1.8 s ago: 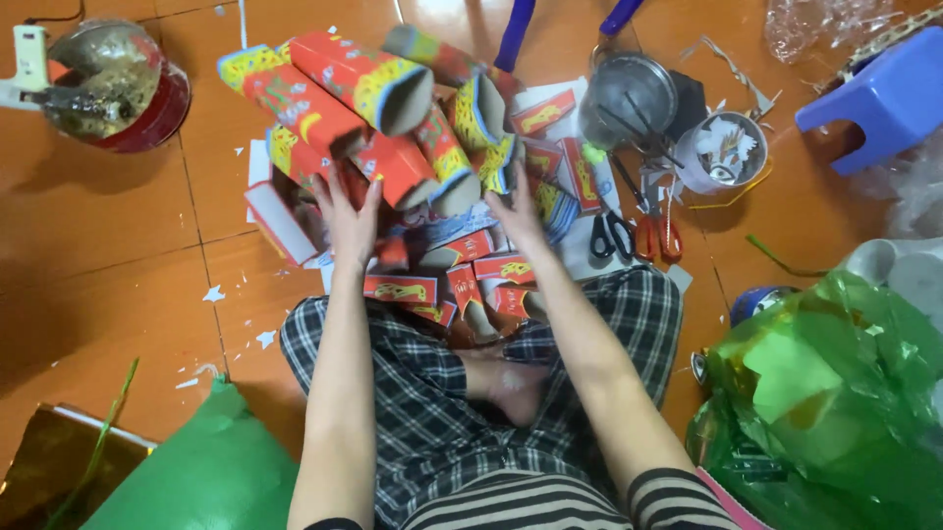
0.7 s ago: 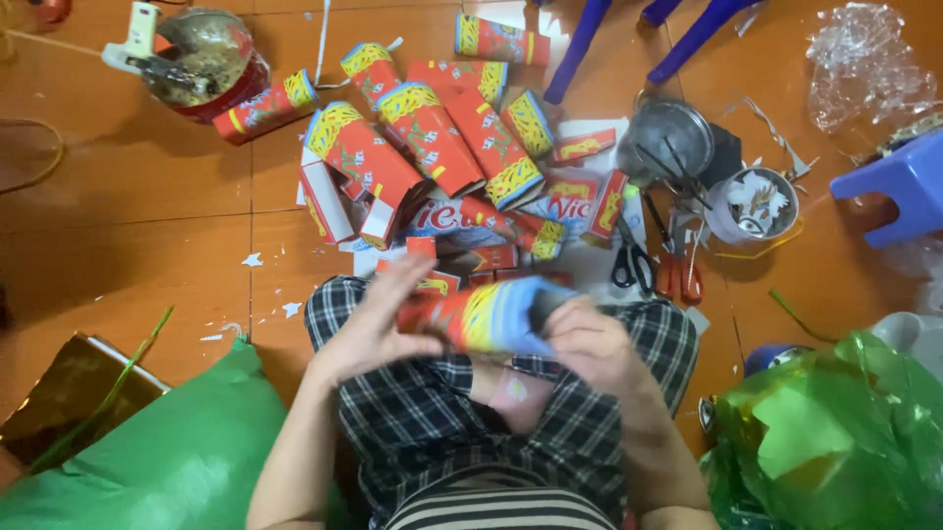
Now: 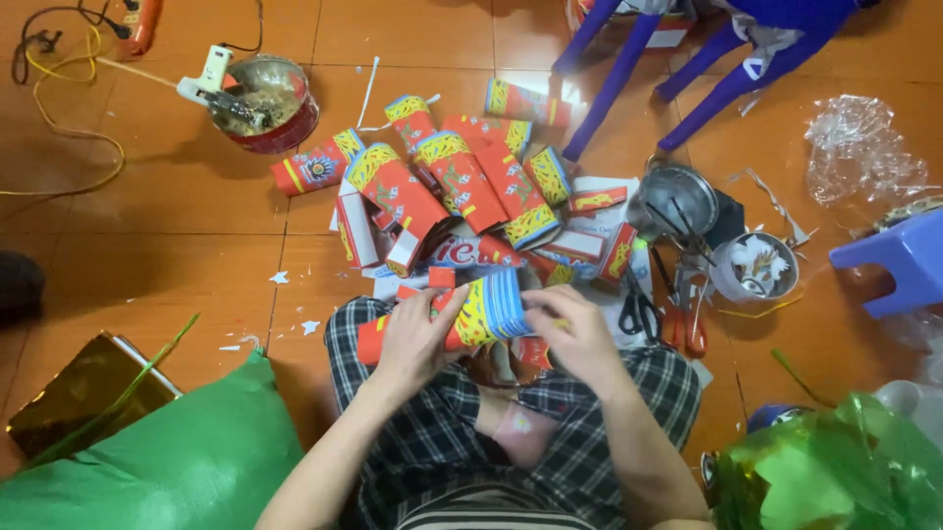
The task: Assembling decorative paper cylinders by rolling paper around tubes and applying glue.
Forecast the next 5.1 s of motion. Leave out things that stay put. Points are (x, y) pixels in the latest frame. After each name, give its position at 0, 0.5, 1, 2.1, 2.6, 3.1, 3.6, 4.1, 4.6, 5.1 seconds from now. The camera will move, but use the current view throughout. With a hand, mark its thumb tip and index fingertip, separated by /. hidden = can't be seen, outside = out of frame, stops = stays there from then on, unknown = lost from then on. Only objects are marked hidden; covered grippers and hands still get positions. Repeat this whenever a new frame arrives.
stack of nested red paper tubes: (449, 319) (422, 346) (413, 353) (420, 378) (418, 437) (498, 370) stops
red paper tube with yellow band: hidden hidden hidden hidden (529, 302) (501, 305) (508, 323) (507, 327) (490, 327) (491, 340)
left hand: (468, 356)/(467, 289) (429, 392)/(410, 309) (422, 396)/(406, 321) (431, 412)/(419, 345) (441, 401)/(431, 334) (499, 343)/(489, 300) (492, 341)/(480, 305) (489, 343)/(479, 308) (470, 341)/(468, 305) (463, 374)/(471, 325)
right hand: (532, 314)/(521, 303) (452, 350)/(454, 332) (463, 344)/(459, 337) (460, 368)/(463, 362) (564, 292)/(571, 282) (524, 316)/(531, 315) (537, 332)/(538, 340) (535, 342)/(531, 354) (518, 341)/(524, 340) (514, 374)/(517, 353)

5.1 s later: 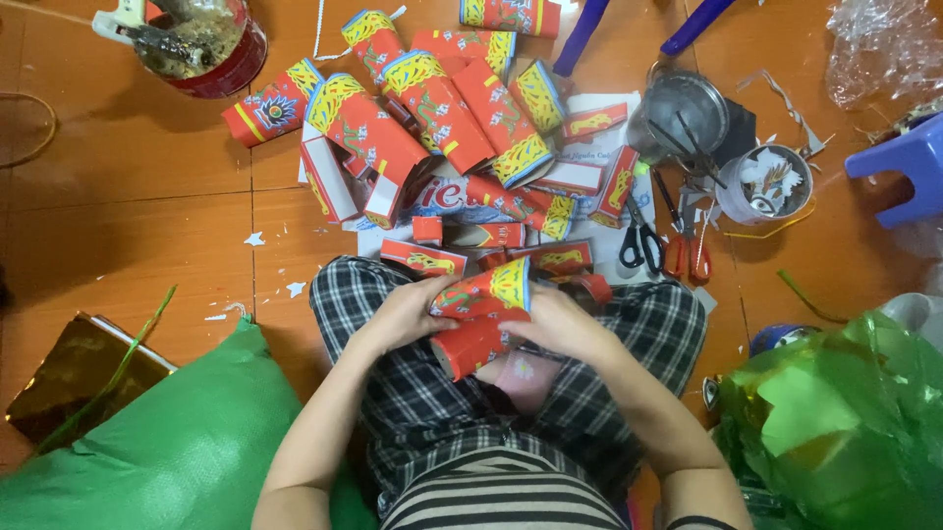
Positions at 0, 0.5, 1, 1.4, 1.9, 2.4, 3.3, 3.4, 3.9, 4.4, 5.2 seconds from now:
red paper tube with yellow band: (480, 293) (463, 309) (389, 328) (371, 337) (422, 315) (483, 307) (511, 274) (513, 270) (501, 276) (512, 286) (442, 240)
left hand: (454, 330)/(459, 278) (425, 356)/(441, 296) (406, 377)/(399, 300) (397, 375)/(403, 309) (423, 360)/(416, 292) (457, 353)/(438, 291) (441, 262)/(438, 260) (450, 263)/(442, 251) (433, 253)/(430, 245) (433, 266)/(434, 266) (375, 242)/(382, 239)
right hand: (506, 327)/(509, 305) (524, 342)/(508, 272) (450, 319)/(434, 291) (440, 300)/(437, 295) (469, 288)/(470, 293) (531, 289)/(535, 286) (559, 291)/(574, 287) (559, 289)/(573, 285) (559, 286)/(558, 278) (549, 298)/(557, 289) (594, 287)/(606, 279)

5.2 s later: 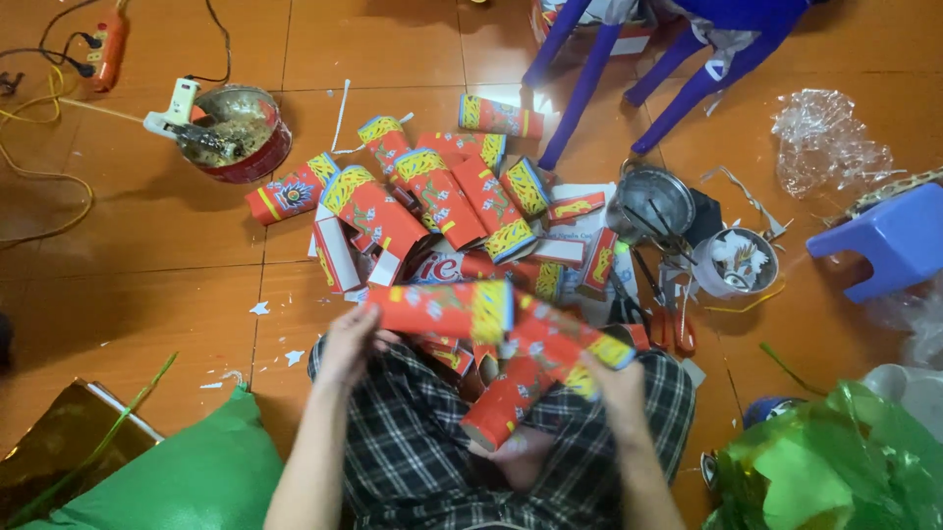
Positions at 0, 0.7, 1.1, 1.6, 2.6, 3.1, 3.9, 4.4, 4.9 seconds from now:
stack of nested red paper tubes: (510, 400) (510, 400) (517, 378) (466, 371) (365, 402) (364, 408) (380, 383) (381, 387) (389, 397)
red paper tube with yellow band: (439, 311) (483, 106) (483, 106) (483, 106) hidden hidden hidden hidden hidden
red paper tube with yellow band: (567, 346) (540, 212) stops
left hand: (374, 308)/(380, 306) (492, 335)/(488, 323) (522, 402)/(507, 351) (438, 417)/(441, 333) (371, 448)/(385, 370) (375, 453)/(389, 376) (382, 438)/(371, 365) (389, 444)/(381, 369) (392, 449)/(386, 376)
right hand: (583, 358)/(594, 350) (548, 316)/(556, 319) (549, 333)/(553, 325) (512, 358)/(506, 358) (439, 405)/(434, 399) (431, 403)/(428, 396) (518, 288)/(516, 283) (453, 370)/(448, 369) (436, 384)/(439, 386)

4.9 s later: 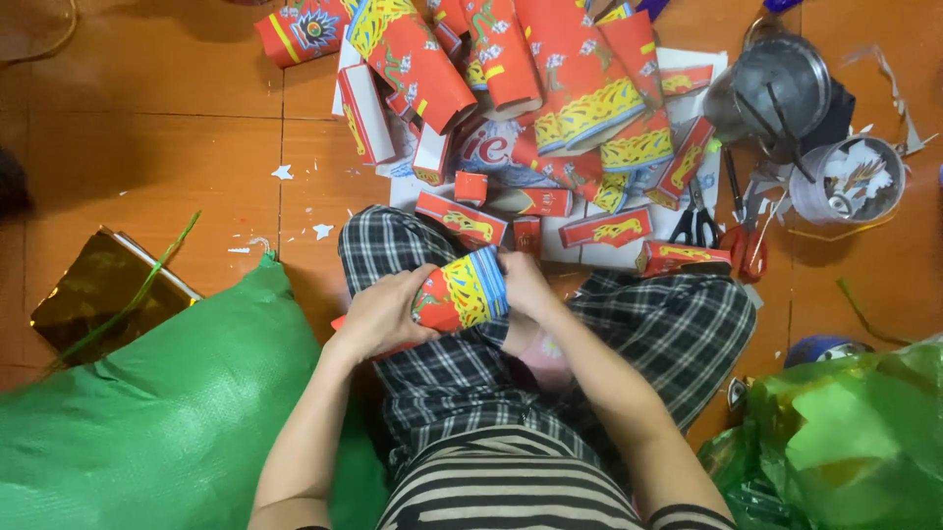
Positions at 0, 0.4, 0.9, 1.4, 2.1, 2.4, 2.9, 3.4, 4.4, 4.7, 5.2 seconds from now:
stack of nested red paper tubes: (446, 297) (446, 288) (445, 292) (447, 303) (442, 294) (447, 293) (448, 290) (449, 292) (446, 303) (448, 310) (444, 380)
red paper tube with yellow band: hidden (609, 193) (493, 40) stops
red paper tube with yellow band: hidden hidden hidden hidden (564, 221) (577, 129) (593, 80) stops
red paper tube with yellow band: hidden hidden hidden hidden hidden hidden hidden hidden hidden (506, 260) (570, 226)
left hand: (436, 339)/(433, 266) (438, 334)/(426, 261) (437, 336)/(427, 263) (436, 343)/(436, 269) (439, 338)/(428, 265) (442, 337)/(429, 266) (443, 334)/(427, 261) (442, 332)/(429, 261) (443, 342)/(433, 271) (448, 350)/(428, 279) (489, 311)/(473, 214)
right hand: (481, 277)/(484, 279) (662, 205)/(673, 196) (502, 274)/(498, 273) (476, 297)/(475, 291) (614, 211)/(623, 201) (627, 136)/(625, 141) (525, 230)/(513, 230) (494, 266)/(485, 269) (472, 283)/(471, 276) (506, 262)/(514, 252) (590, 239)/(588, 234)

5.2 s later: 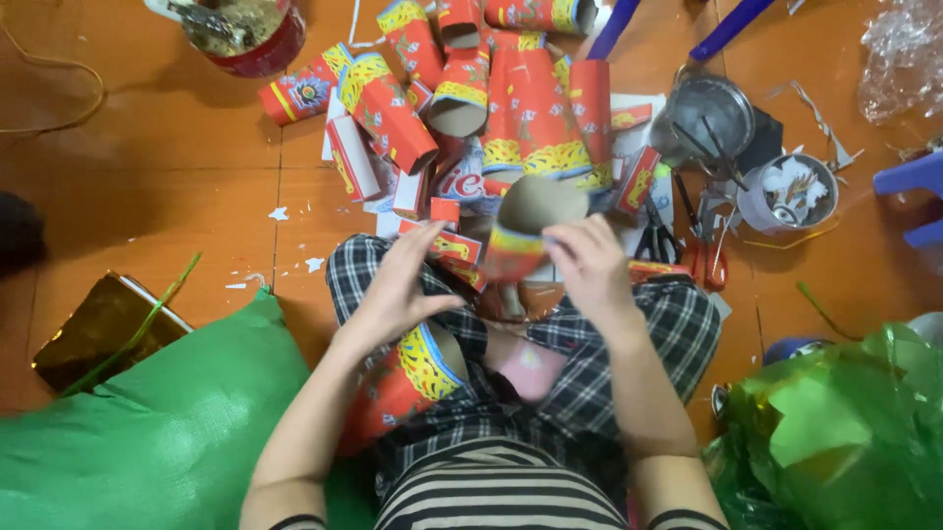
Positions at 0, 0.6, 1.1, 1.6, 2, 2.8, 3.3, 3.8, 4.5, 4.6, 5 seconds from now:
red paper tube with yellow band: (528, 228) (512, 237) (506, 239) (508, 239) (508, 239) (509, 263) (516, 291) (519, 294) (537, 318) stops
left hand: (462, 310)/(444, 221) (507, 283)/(493, 234) (487, 276)/(481, 236) (489, 276)/(484, 235) (489, 274)/(482, 235) (479, 293)/(488, 251) (494, 318)/(509, 274) (498, 324)/(510, 279) (516, 343)/(541, 287) (519, 356)/(551, 288) (522, 341)/(550, 288)
right hand: (546, 240)/(542, 233) (528, 242)/(531, 246) (531, 248)/(530, 244) (534, 246)/(532, 258) (539, 245)/(537, 248) (561, 268)/(554, 272) (567, 293)/(553, 288) (566, 297)/(551, 283) (573, 304)/(572, 299) (574, 301)/(574, 297) (570, 297)/(568, 297)

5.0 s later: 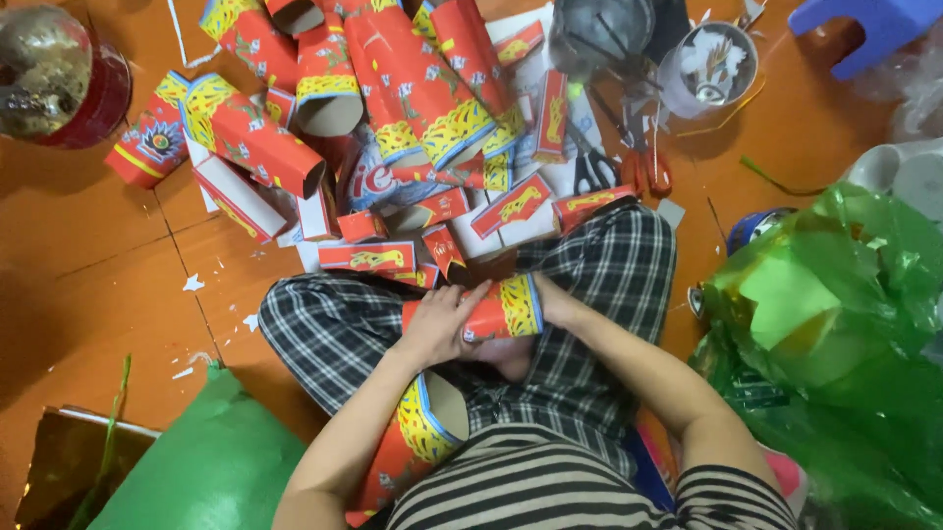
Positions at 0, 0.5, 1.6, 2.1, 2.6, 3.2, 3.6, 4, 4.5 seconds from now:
stack of nested red paper tubes: (414, 439) (414, 439) (414, 439) (402, 448) (381, 401) (417, 312) (417, 316) (428, 319) (439, 333)
red paper tube with yellow band: (483, 312) (522, 286) (330, 182) (306, 228) stops
red paper tube with yellow band: hidden hidden (516, 186) (460, 148) stops
left hand: (480, 343)/(487, 282) (460, 334)/(468, 279) (267, 243)/(246, 225) (287, 260)/(261, 237) (357, 289)/(345, 253) (416, 366)/(391, 274) (417, 367)/(393, 275) (420, 369)/(405, 285) (427, 377)/(424, 299)
right hand: (511, 281)/(510, 281) (566, 271)/(564, 272) (562, 198)/(572, 191) (434, 397)/(431, 398) (420, 372)/(413, 367) (461, 297)/(453, 302) (460, 299)/(450, 303) (465, 301)/(457, 297) (470, 336)/(458, 318)

